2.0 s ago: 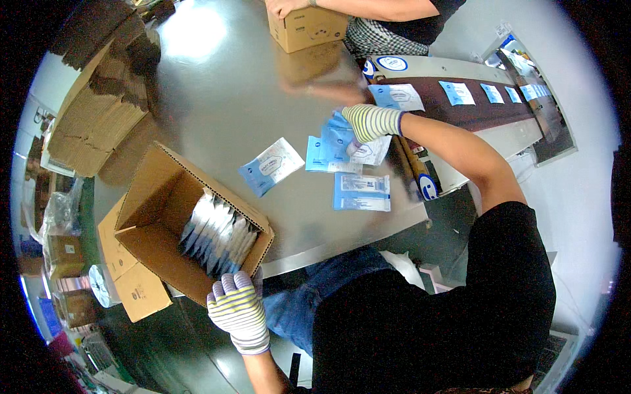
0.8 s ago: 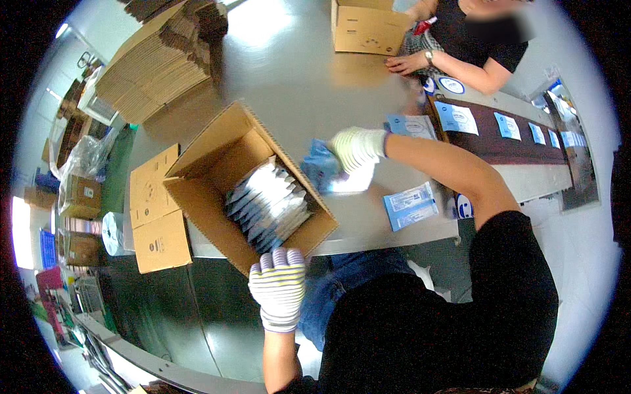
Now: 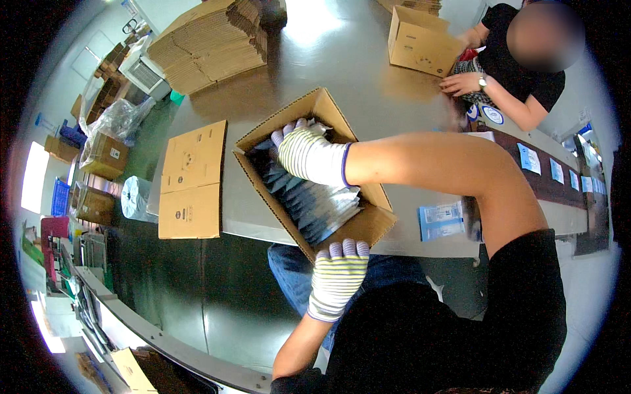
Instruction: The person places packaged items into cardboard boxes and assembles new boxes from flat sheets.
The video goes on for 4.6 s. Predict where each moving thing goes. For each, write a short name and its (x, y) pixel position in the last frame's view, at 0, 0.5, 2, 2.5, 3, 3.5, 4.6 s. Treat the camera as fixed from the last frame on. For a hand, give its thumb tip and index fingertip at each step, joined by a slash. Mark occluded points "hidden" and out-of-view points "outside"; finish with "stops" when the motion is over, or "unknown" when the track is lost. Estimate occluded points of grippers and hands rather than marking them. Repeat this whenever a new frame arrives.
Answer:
open cardboard box: (314, 175) (322, 171) (317, 178) (315, 129) hidden hidden hidden
folding cardboard box: (191, 182) (191, 182) (191, 182) (191, 182) (191, 182) (191, 182) (180, 205)
bunch of blue and white packets: (286, 158) (296, 148) (310, 164) (310, 164) hidden hidden hidden
blue and white packet: hidden hidden (412, 140) (422, 164) hidden hidden hidden
left hand: (357, 255)/(355, 251) (347, 246)/(343, 242) (343, 252)/(328, 248) (288, 197)/(281, 170) (228, 389)/(223, 390) (198, 372)/(185, 381) (198, 298)/(169, 285)
right hand: (283, 151)/(283, 135) (301, 142)/(290, 125) (430, 132)/(431, 133) (313, 192)/(293, 179) (291, 189)/(275, 172) (297, 204)/(286, 191) (213, 217)/(196, 215)

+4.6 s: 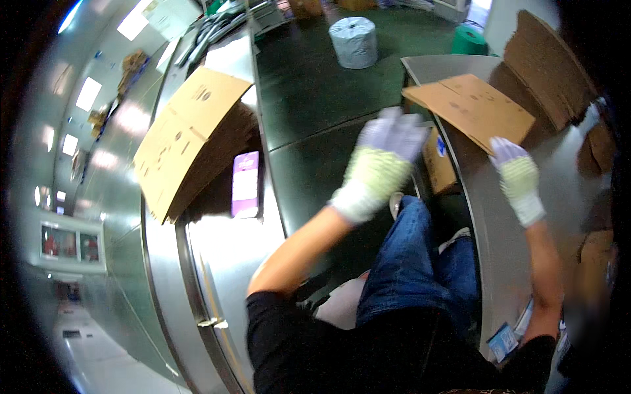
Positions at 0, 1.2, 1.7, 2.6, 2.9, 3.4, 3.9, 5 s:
folding cardboard box: (473, 110) hidden (520, 192) (540, 214) (528, 208) (530, 194) (527, 192) (522, 190)
bunch of blue and white packets: hidden hidden hidden hidden hidden hidden (499, 341) (529, 320)
left hand: (404, 164)/(419, 130) (516, 161)/(513, 150) (532, 241)/(537, 230) (506, 227)/(507, 220) (486, 199)/(482, 169) (522, 247)/(521, 240) (512, 246)/(522, 234) (507, 235)/(517, 231)
right hand: (493, 159)/(492, 141) (582, 238)/(593, 229) (566, 222)/(579, 210) (570, 236)/(587, 227) (540, 248)/(558, 236) (549, 227)/(554, 215) (501, 335)/(511, 328) (532, 329)/(536, 325)

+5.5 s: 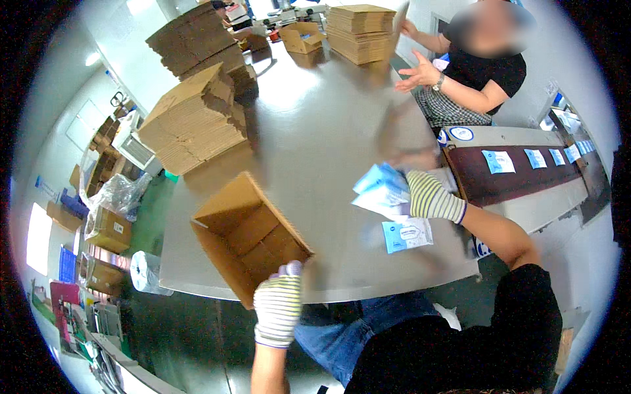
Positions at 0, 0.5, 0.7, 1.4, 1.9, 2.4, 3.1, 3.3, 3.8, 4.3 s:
folding cardboard box: (250, 236) (266, 248) (260, 255) (263, 255) (266, 258) (267, 256) (277, 266) (279, 266) (267, 262) (268, 261)
bunch of blue and white packets: (383, 192) (283, 284) (287, 285) (302, 289) stops
bunch of blue and white packets: hidden hidden hidden (428, 231) (434, 180) (409, 241) (279, 266) (285, 265) stops
left hand: (291, 278)/(291, 270) (330, 297)/(325, 285) (321, 302)/(316, 291) (311, 295)/(308, 286) (310, 294)/(309, 286) (318, 297)/(315, 286) (346, 307)/(338, 298) (345, 313)/(336, 302) (321, 298)/(314, 291) (318, 297)/(312, 291)
right hand: (397, 211)/(402, 180) (284, 273)/(279, 267) (293, 299)/(272, 296) (438, 231)/(435, 217) (453, 170)/(446, 159) (426, 254)/(421, 229) (295, 286)/(270, 272) (330, 227)/(305, 188) (503, 147)/(504, 137) (516, 162)/(508, 153)

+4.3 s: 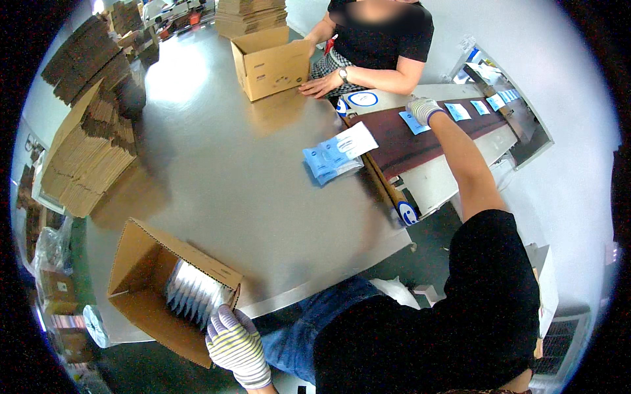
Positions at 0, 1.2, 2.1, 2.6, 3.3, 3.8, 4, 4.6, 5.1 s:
folding cardboard box: (173, 289) (172, 289) (197, 283) (190, 220) (147, 62) stops
stack of flat cardboard sheets: (89, 153) (89, 153) (89, 153) (89, 153) (89, 153) (104, 172) (105, 174) (90, 217) (83, 271)
bunch of blue and white packets: (332, 161) (314, 229) (189, 284) (169, 209) hidden hidden hidden hidden hidden
left hand: (230, 312)/(221, 308) (229, 313)/(221, 308) (267, 326)/(258, 320) (201, 312)/(181, 304) (119, 253)/(106, 250) (94, 216)/(86, 219) (89, 212)/(84, 209) (103, 280)/(94, 272) (108, 327)/(96, 324)
right hand: (422, 119)/(412, 111) (323, 239)/(312, 209) (183, 286)/(177, 274) (208, 262)/(181, 239) (154, 182)/(157, 155) (141, 161)/(148, 139) (139, 163)/(144, 146) (163, 238)/(159, 202) (180, 307)/(165, 266)

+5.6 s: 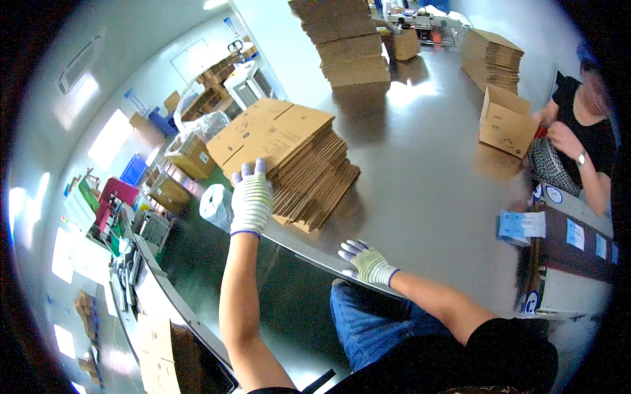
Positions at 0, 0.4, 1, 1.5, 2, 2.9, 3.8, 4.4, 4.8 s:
folding cardboard box: (268, 136) (272, 146) (391, 161) (422, 242) (395, 242) (381, 243) (376, 235) (396, 238) (371, 238)
left hand: (264, 184)/(257, 163) (258, 201)/(256, 187) (299, 253)/(294, 244) (338, 255)/(333, 242) (321, 253)/(321, 243) (310, 252)/(325, 230) (355, 241)/(353, 233) (333, 274)/(330, 255) (370, 281)/(370, 264)
right hand: (345, 272)/(341, 250) (369, 277)/(365, 260) (512, 150)/(492, 138) (479, 184)/(482, 169) (451, 176)/(448, 171) (460, 179)/(449, 162) (454, 201)/(446, 195) (421, 267)/(420, 239) (418, 303)/(417, 290)

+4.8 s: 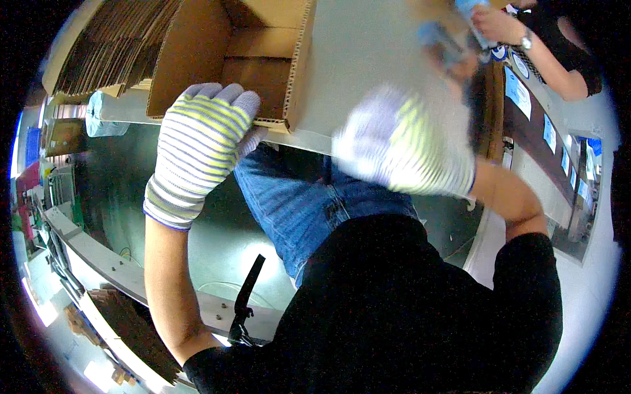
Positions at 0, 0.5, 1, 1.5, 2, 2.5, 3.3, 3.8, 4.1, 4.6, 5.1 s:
folding cardboard box: (237, 59) (229, 77) (212, 71) (220, 55) (237, 49) (241, 54) (229, 66) (233, 75) (231, 69) (232, 80) (245, 81)
bunch of blue and white packets: hidden (471, 79) (471, 79) (471, 79) (471, 79) (471, 79) (423, 103) (233, 124) (255, 129) stops
left hand: (249, 136)/(241, 105) (263, 137)/(254, 104) (265, 136)/(245, 114) (259, 124)/(246, 103) (234, 133)/(247, 88) (260, 119)/(245, 117) (281, 151)/(273, 142) (315, 171)/(311, 169) (308, 170)/(301, 164) (286, 146)/(273, 145) (294, 146)/(281, 147)
right hand: (342, 165)/(337, 143) (316, 228)/(316, 216) (266, 231)/(266, 219) (326, 134)/(333, 118) (321, 133)/(326, 123) (485, 63)/(483, 49) (424, 130)/(428, 88) (252, 114)/(237, 92) (275, 145)/(238, 113) (365, 127)/(366, 115) (415, 84)/(415, 78)

